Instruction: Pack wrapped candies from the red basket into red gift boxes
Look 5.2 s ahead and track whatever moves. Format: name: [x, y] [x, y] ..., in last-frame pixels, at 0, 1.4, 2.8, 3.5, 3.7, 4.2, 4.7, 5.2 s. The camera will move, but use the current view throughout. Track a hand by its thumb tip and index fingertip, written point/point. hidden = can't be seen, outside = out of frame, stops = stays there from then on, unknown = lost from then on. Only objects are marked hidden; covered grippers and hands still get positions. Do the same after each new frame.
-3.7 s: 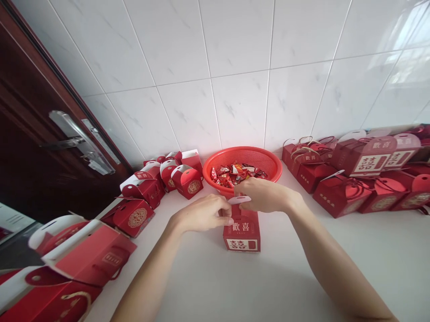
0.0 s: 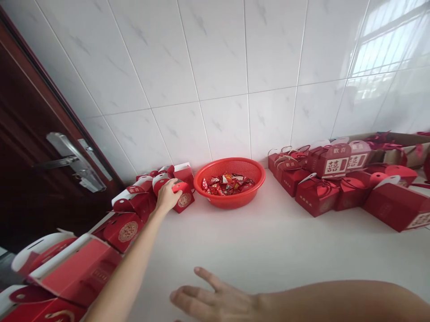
right hand: outside [236, 221]/[228, 209] [230, 176]/[228, 176] [232, 175]/[233, 177] [232, 176]/[233, 178] [240, 168]/[244, 171] [240, 171]/[242, 173] [241, 167]/[243, 170]

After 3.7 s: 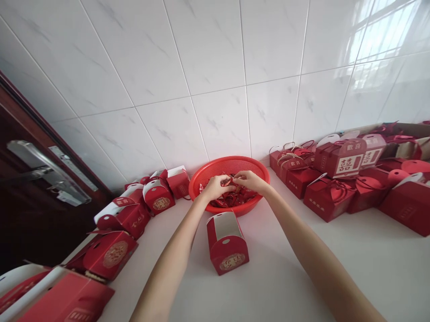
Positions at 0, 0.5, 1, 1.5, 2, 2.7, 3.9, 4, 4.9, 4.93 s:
bunch of red and gold wrapped candies: [231, 181] [241, 175] [240, 178] [241, 176] [239, 177] [232, 179] [245, 172] [249, 169] [252, 168] [252, 168]
left hand: [239, 186]/[230, 186] [234, 193]/[235, 182] [232, 202]/[241, 201] [234, 199]/[241, 203] [231, 175]/[236, 180] [234, 184]/[231, 178] [232, 178]/[232, 177] [231, 176]/[232, 174] [229, 189]/[235, 187] [230, 189]/[237, 186]
right hand: [233, 182]/[234, 184] [242, 172]/[246, 174] [241, 175]/[244, 178] [243, 171]/[245, 174] [239, 170]/[241, 173] [235, 185]/[232, 182] [243, 166]/[250, 167] [246, 163]/[252, 166] [250, 162]/[253, 164] [250, 162]/[253, 164]

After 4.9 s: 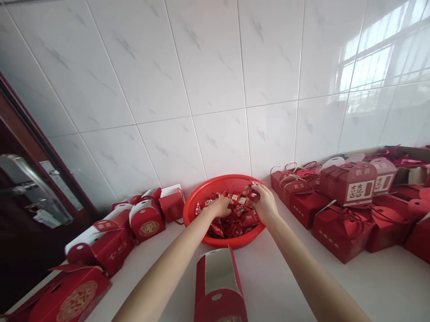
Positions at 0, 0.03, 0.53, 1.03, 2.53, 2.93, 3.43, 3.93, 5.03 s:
bunch of red and gold wrapped candies: [253, 191] [252, 191] [252, 193] [248, 191] [254, 194] [250, 195] [239, 188] [237, 191] [246, 187]
left hand: [228, 213]/[235, 211] [228, 213]/[236, 209] [234, 214]/[246, 208] [237, 194]/[242, 194] [226, 214]/[229, 202] [229, 216]/[229, 202] [228, 181]/[236, 187] [234, 178]/[237, 191] [218, 198]/[218, 197]
right hand: [250, 185]/[254, 187] [250, 185]/[254, 187] [252, 186]/[255, 187] [251, 185]/[255, 187] [251, 184]/[256, 187] [249, 185]/[254, 187] [245, 187]/[250, 189] [241, 188]/[246, 190] [249, 184]/[251, 185]

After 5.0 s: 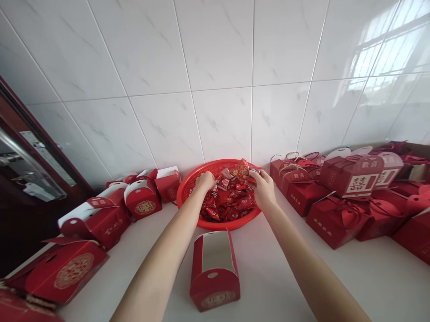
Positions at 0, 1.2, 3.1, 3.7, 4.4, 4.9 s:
bunch of red and gold wrapped candies: [246, 173] [235, 176] [224, 182] [150, 215] [192, 221] [211, 221]
left hand: [216, 183]/[216, 182] [225, 166]/[222, 170] unknown
right hand: [249, 170]/[251, 172] [244, 170]/[246, 174] [242, 174]/[241, 174] [199, 243]/[210, 242] [200, 201]/[200, 191] [208, 200]/[213, 197]

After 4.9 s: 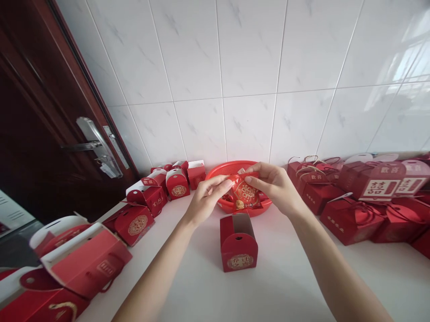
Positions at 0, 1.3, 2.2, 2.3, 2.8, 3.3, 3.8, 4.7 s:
bunch of red and gold wrapped candies: [245, 191] [241, 179] [242, 180] [243, 180] [246, 181] [230, 206] [231, 212] [239, 214]
left hand: [235, 183]/[236, 192] [238, 184]/[238, 176] [237, 182]/[240, 176] [237, 182]/[241, 175] [238, 190]/[240, 180] [238, 222]/[236, 221] [242, 223]/[229, 225] [222, 236]/[241, 214]
right hand: [244, 176]/[245, 177] [254, 167]/[249, 169] [250, 181]/[244, 172] [251, 181]/[246, 172] [252, 181]/[252, 175] [240, 209]/[242, 197] [241, 215]/[244, 202] [246, 208]/[248, 206]

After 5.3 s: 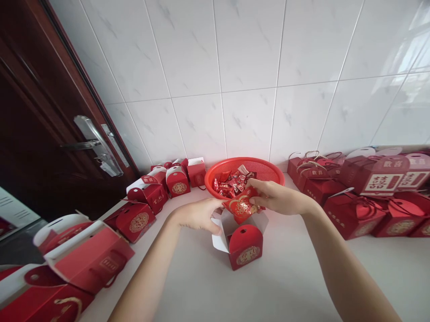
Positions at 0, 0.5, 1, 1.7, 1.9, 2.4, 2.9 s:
bunch of red and gold wrapped candies: [241, 207] [238, 224] [237, 226] [238, 224] hidden hidden hidden
left hand: [220, 233]/[238, 216] [222, 233]/[245, 206] [221, 234]/[244, 206] [231, 213]/[245, 205] [229, 225]/[243, 211] [235, 229]/[246, 218] [237, 229]/[247, 223]
right hand: [251, 200]/[255, 198] [248, 218]/[235, 226] [245, 225]/[229, 218] [254, 228]/[242, 207] [256, 236]/[246, 224] [260, 243]/[260, 237] [266, 239]/[266, 244]

